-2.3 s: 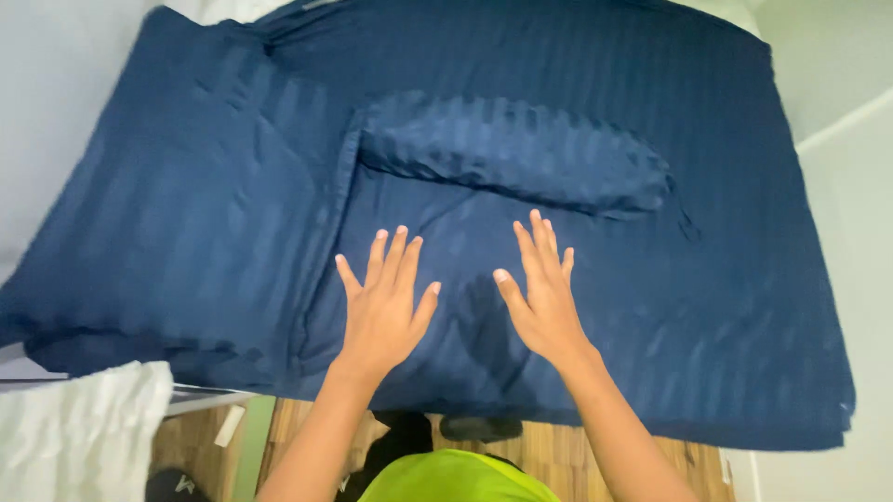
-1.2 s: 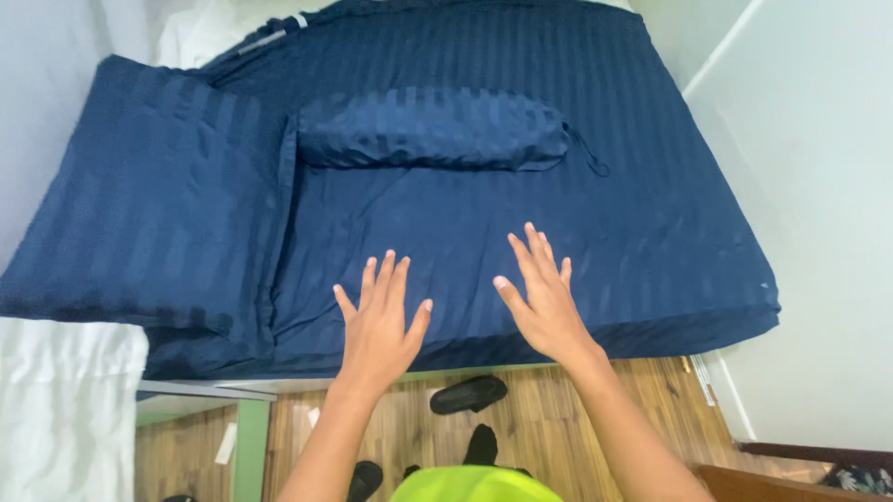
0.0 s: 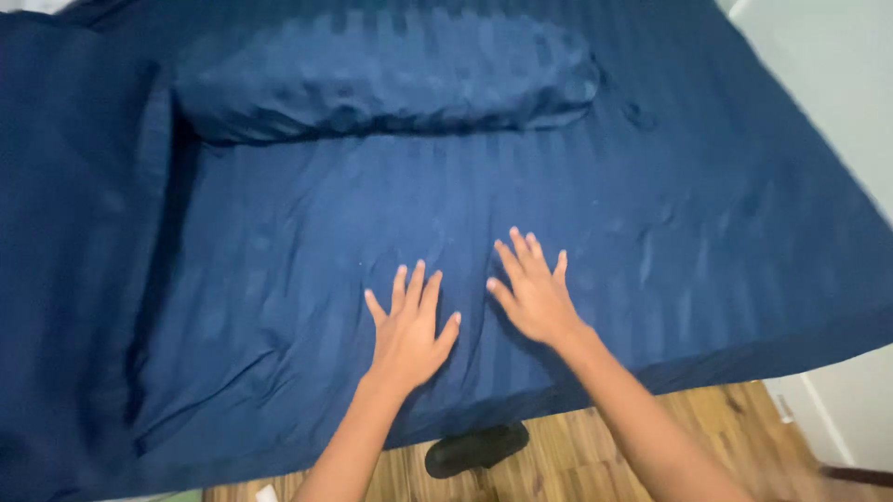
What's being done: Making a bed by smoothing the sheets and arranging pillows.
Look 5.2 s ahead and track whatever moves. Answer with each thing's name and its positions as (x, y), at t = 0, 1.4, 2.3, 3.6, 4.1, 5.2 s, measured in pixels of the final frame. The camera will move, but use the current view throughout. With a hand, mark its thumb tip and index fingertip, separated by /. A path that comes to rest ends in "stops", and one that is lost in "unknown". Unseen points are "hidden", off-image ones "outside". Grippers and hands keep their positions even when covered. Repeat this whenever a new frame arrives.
navy blue striped bed sheet: (460, 216) (472, 247) (486, 256) (490, 288) (495, 299) (526, 296)
left hand: (455, 318)/(433, 273) (472, 300)/(455, 269) (468, 301)/(458, 279) (514, 360)/(507, 336) (527, 380)/(520, 353) (597, 396)/(593, 370)
right hand: (491, 286)/(503, 243) (507, 278)/(509, 250) (522, 267)/(523, 267) (545, 335)/(546, 331) (562, 348)/(564, 335) (659, 362)/(652, 347)

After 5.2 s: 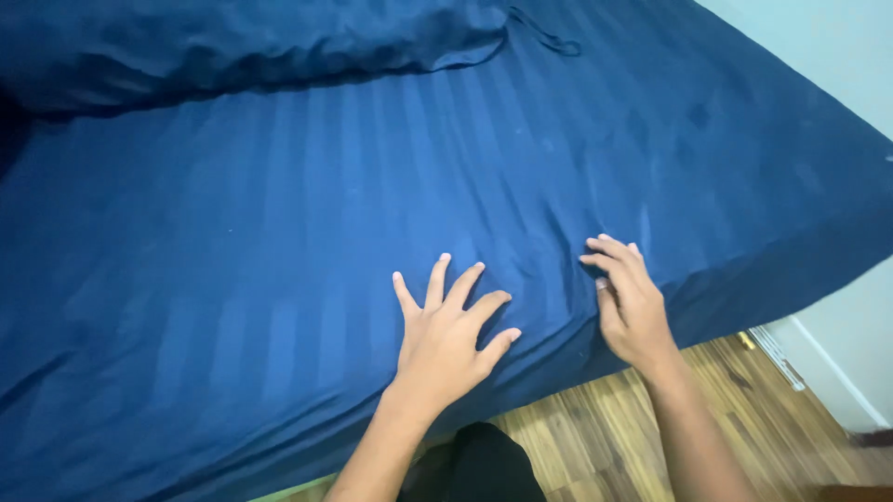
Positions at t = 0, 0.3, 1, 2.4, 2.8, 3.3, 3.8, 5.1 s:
navy blue striped bed sheet: (391, 202) (417, 200) (406, 205) (279, 217) (236, 228) (185, 241) (208, 234) (200, 255)
left hand: (513, 336)/(505, 300) (546, 337)/(544, 327) (551, 351)/(554, 316) (202, 318)/(177, 282) (98, 328)/(72, 312) (61, 335)/(55, 331) (54, 379)/(34, 362) (87, 433)/(70, 443)
right hand: (602, 281)/(587, 260) (611, 313)/(609, 277) (649, 298)/(655, 292) (288, 280)/(282, 229) (125, 290)/(85, 283) (78, 288)/(82, 280) (112, 348)/(107, 325) (122, 394)/(100, 390)

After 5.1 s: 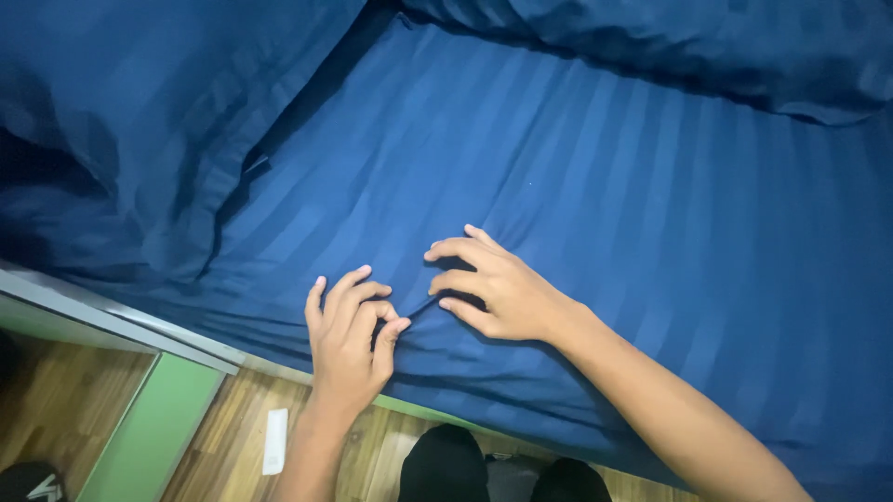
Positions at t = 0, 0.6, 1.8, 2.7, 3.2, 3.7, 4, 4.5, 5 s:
navy blue striped bed sheet: (579, 230) (590, 247) (672, 260) (713, 262) (739, 264) (746, 275) (744, 282) (751, 282) (766, 294)
left hand: (405, 318)/(392, 318) (454, 340)/(443, 337) (573, 401)/(574, 376) (710, 461)/(734, 378) (735, 484)/(775, 367) (723, 474)/(777, 369) (726, 478)/(778, 374) (731, 475)/(773, 378) (736, 474)/(777, 379)
right hand: (447, 307)/(437, 293) (521, 329)/(521, 324) (684, 443)/(703, 414) (799, 500)/outside outside (785, 497)/(888, 417) (787, 501)/(888, 423) (784, 496)/(892, 420) (792, 494)/outside

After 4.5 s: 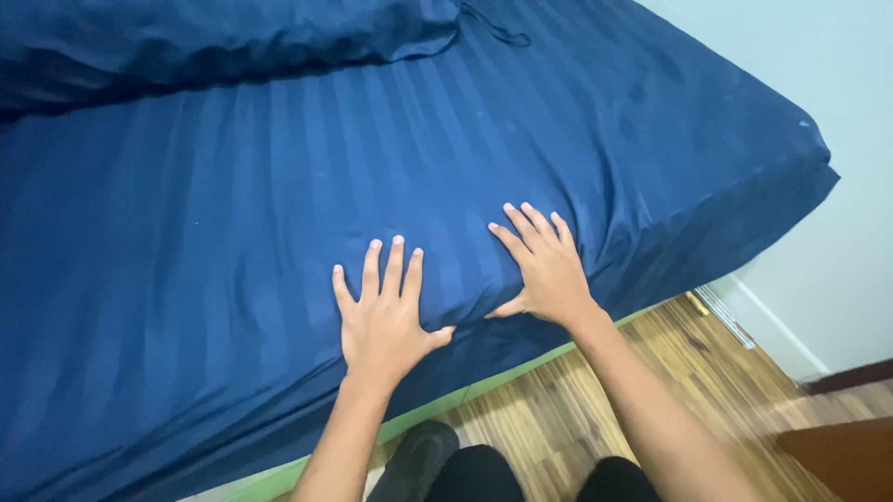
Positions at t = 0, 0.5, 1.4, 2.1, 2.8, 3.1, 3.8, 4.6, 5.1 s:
navy blue striped bed sheet: (363, 195) (382, 196) (482, 177) (514, 168) (505, 168) (506, 163) (527, 162) (581, 156) (592, 145)
left hand: (447, 335)/(417, 252) (455, 329)/(424, 250) (589, 312)/(553, 216) (607, 261)/(569, 205) (606, 258)/(592, 216) (611, 260)/(606, 228) (639, 261)/(634, 247) (696, 260)/(691, 252) (724, 232)/(718, 230)
right hand: (487, 317)/(494, 225) (495, 311)/(499, 223) (577, 252)/(586, 175) (613, 239)/(629, 180) (625, 220)/(624, 187) (630, 219)/(622, 198) (685, 230)/(684, 219) (771, 227)/(768, 223) (800, 204)/(797, 200)

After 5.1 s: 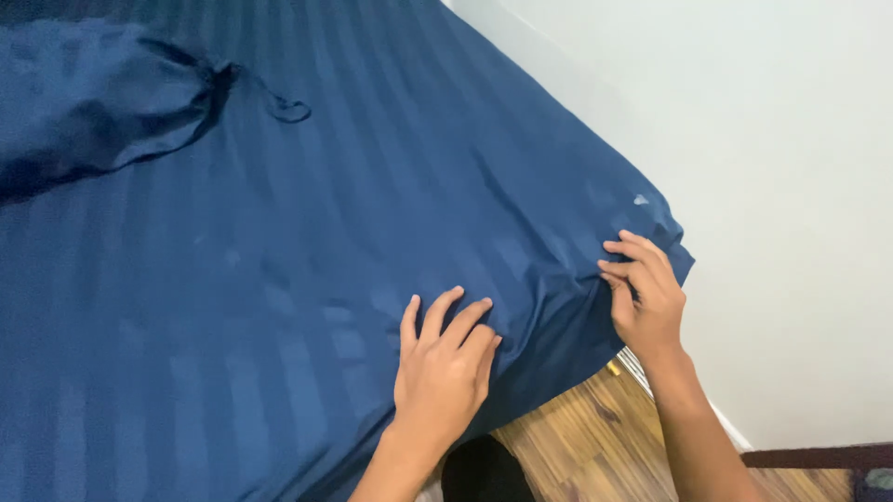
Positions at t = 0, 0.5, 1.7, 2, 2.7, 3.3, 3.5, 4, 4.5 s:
navy blue striped bed sheet: (272, 258) (315, 241) (211, 272) (161, 294) (49, 348) (43, 356) (29, 365) (1, 373) (19, 369)
left hand: (495, 342)/(487, 340) (560, 315)/(556, 289) (304, 339)/(271, 294) (277, 384)/(223, 316) (180, 436)/(118, 377) (149, 438)/(87, 387) (156, 456)/(83, 396) outside/(84, 417) outside/(88, 423)
right hand: (613, 270)/(605, 268) (659, 255)/(679, 227) (406, 296)/(398, 253) (322, 345)/(314, 281) (260, 379)/(262, 304) (193, 405)/(192, 338) (187, 430)/(184, 350) outside/(163, 376) (240, 487)/(165, 375)

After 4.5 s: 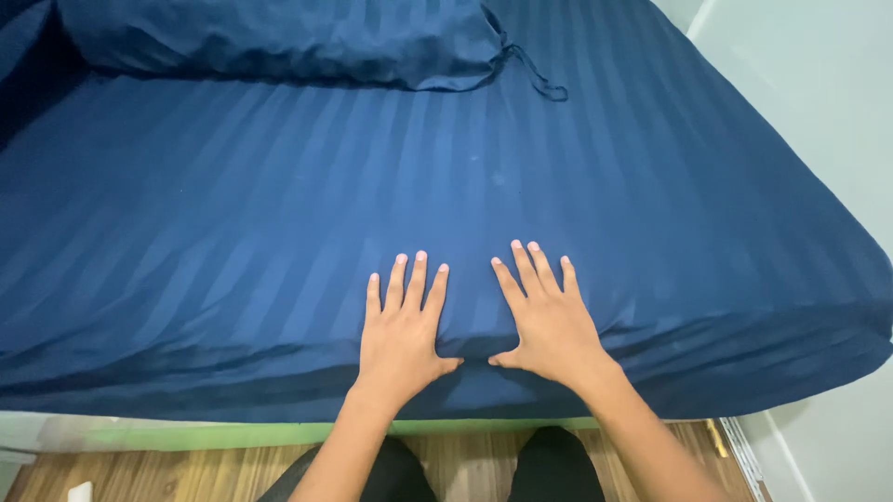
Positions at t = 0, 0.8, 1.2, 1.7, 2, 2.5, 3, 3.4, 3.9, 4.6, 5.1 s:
navy blue striped bed sheet: (426, 209) (414, 210) (394, 214) (359, 213) (353, 215) (377, 188) (473, 190) (500, 183) (514, 174) (503, 183) (505, 182)
left hand: (453, 365)/(445, 264) (424, 370)/(420, 277) (341, 379)/(326, 262) (335, 373)/(301, 274) (293, 381)/(274, 272) (369, 324)/(323, 244) (567, 284)/(541, 217) (580, 276)/(556, 224) stops
right hand: (498, 365)/(494, 257) (466, 363)/(466, 267) (389, 379)/(390, 263) (348, 367)/(344, 270) (330, 371)/(328, 263) (439, 279)/(458, 202) (609, 274)/(647, 218) (609, 270)/(636, 226) (613, 269)/(641, 229) (617, 265)/(643, 221) (620, 266)/(645, 226)

